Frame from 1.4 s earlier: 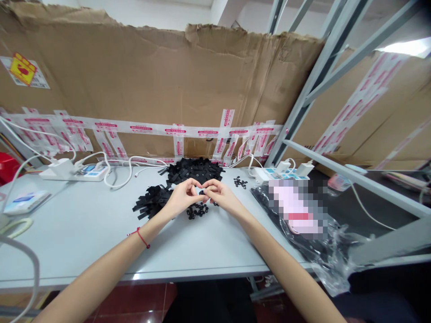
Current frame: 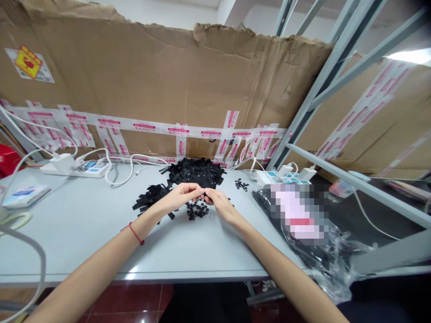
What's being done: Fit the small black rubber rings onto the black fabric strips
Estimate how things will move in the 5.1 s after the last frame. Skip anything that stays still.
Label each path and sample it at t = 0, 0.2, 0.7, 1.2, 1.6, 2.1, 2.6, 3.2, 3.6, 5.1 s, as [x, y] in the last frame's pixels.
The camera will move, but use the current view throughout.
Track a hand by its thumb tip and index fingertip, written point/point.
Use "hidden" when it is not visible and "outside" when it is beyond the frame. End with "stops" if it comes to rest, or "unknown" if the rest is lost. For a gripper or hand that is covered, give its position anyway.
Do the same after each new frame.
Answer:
black fabric strip: [204, 194] [205, 192] [197, 201] [164, 190] hidden hidden hidden hidden hidden hidden
black fabric strip: hidden hidden hidden hidden hidden [186, 175] [204, 184] [199, 190] [202, 197] [168, 189]
left hand: [206, 190]/[202, 201] [205, 187]/[202, 197] [191, 204]/[194, 208] [161, 181]/[163, 185] [174, 185]/[169, 187] [189, 175]/[184, 170] [203, 184]/[203, 178] [202, 183]/[200, 192] [206, 193]/[202, 201] [161, 191]/[160, 196]
right hand: [206, 188]/[208, 202] [206, 187]/[210, 199] [203, 197]/[210, 205] [222, 192]/[222, 196] [222, 189]/[222, 194] [210, 188]/[209, 191] [207, 188]/[199, 191] [204, 192]/[202, 197] [209, 192]/[208, 198] [216, 192]/[216, 197]

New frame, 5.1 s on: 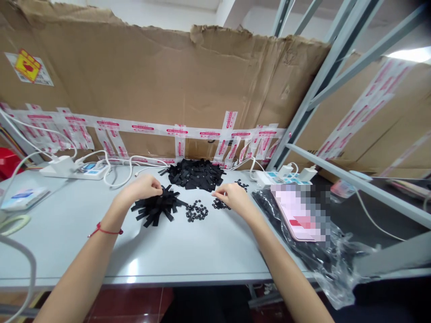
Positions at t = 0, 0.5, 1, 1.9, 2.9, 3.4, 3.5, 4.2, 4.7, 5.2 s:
black fabric strip: hidden hidden [192, 183] [199, 185] [202, 199] [204, 195] [201, 198] hidden hidden hidden
left hand: [160, 193]/[158, 198] [180, 181]/[180, 183] [197, 182]/[195, 184] [197, 186]/[195, 182] [207, 194]/[203, 204] [204, 194]/[198, 203] [201, 198]/[194, 206] [173, 179]/[170, 182] [183, 170]/[183, 172] [195, 179]/[193, 182]
right hand: [215, 194]/[215, 199] [222, 197]/[223, 199] [218, 185]/[218, 192] [203, 192]/[203, 197] [202, 193]/[209, 204] [205, 187]/[212, 198] [203, 189]/[211, 200] [219, 193]/[222, 200] [220, 184]/[219, 189] [206, 187]/[201, 191]

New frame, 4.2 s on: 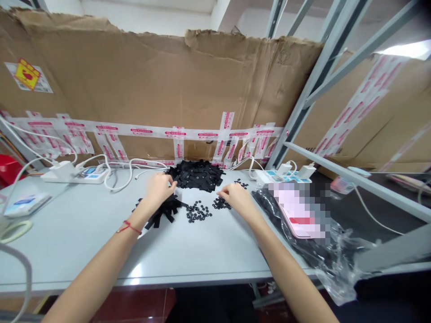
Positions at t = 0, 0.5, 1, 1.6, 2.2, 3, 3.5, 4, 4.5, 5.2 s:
black fabric strip: hidden hidden [199, 195] [197, 201] [202, 199] [197, 200] [191, 203] [186, 198] hidden hidden
left hand: [172, 181]/[169, 185] [181, 172]/[181, 174] [194, 180]/[192, 184] [200, 196]/[199, 194] [204, 200]/[201, 208] [196, 195]/[187, 202] [192, 198]/[188, 207] [198, 200]/[193, 205] [198, 200]/[198, 206] [182, 174]/[183, 176]
right hand: [218, 194]/[221, 200] [218, 185]/[218, 190] [204, 188]/[200, 192] [202, 197]/[200, 209] [210, 195]/[210, 205] [200, 194]/[208, 203] [206, 194]/[207, 204] [221, 196]/[220, 200] [206, 189]/[206, 186] [208, 183]/[200, 182]

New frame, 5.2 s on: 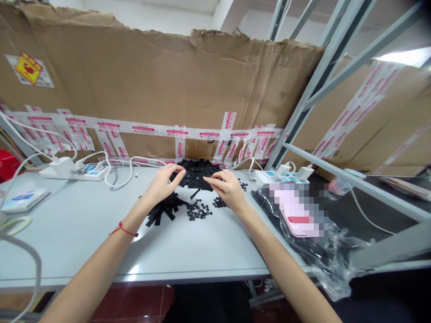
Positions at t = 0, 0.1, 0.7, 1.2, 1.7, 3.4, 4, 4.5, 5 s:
black fabric strip: [197, 192] [202, 192] [202, 195] [204, 204] [205, 196] [199, 205] hidden hidden hidden
left hand: [186, 172]/[186, 174] [193, 176]/[198, 183] [202, 193]/[197, 201] [207, 192]/[200, 202] [207, 193]/[202, 202] unknown
right hand: [210, 182]/[203, 180] [210, 184]/[201, 183] [204, 192]/[203, 188] [213, 192]/[210, 196] [210, 192]/[213, 201] [206, 198]/[209, 206] [220, 196]/[222, 198] [217, 191]/[219, 194] [203, 191]/[199, 190]

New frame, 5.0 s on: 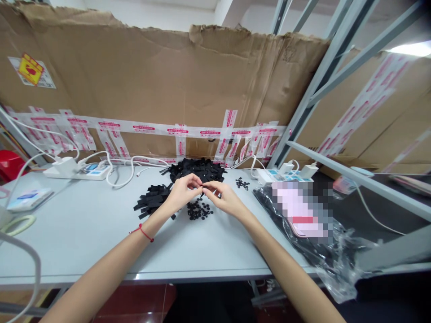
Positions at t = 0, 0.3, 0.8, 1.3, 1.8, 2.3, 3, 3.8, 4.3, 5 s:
black fabric strip: [201, 188] [204, 187] [204, 195] [205, 186] [202, 197] [205, 193] [199, 202] [194, 196] hidden hidden
left hand: [204, 188]/[202, 186] [205, 187]/[206, 181] [203, 191]/[207, 187] [204, 191]/[201, 201] [206, 190]/[200, 202] [205, 189]/[202, 199] [198, 204]/[193, 210] [205, 198]/[199, 206] [175, 184]/[173, 183] [205, 182]/[204, 181]
right hand: [204, 191]/[200, 189] [203, 195]/[200, 185] [206, 187]/[207, 186] [210, 187]/[207, 184] [202, 192]/[204, 201] [207, 185]/[213, 196] [203, 201]/[211, 208] [206, 197]/[213, 203] [222, 196]/[224, 201] [215, 187]/[214, 186]

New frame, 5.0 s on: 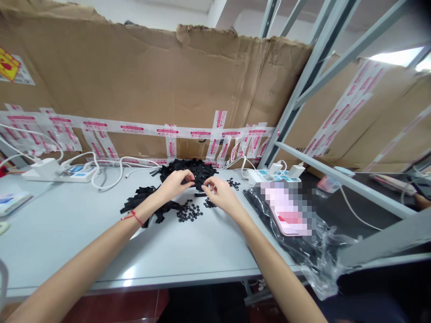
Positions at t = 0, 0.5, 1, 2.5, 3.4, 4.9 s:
black fabric strip: [191, 181] [191, 192] [193, 195] [193, 200] [168, 199] hidden
left hand: [195, 184]/[194, 182] [193, 194]/[192, 196] [192, 195]/[190, 202] [193, 200]/[190, 205] [172, 202]/[172, 198] [192, 192]/[191, 191]
right hand: [204, 188]/[204, 187] [194, 194]/[193, 200] [196, 197]/[199, 204] [194, 194]/[203, 200] [216, 193]/[215, 197] [191, 201]/[191, 201]

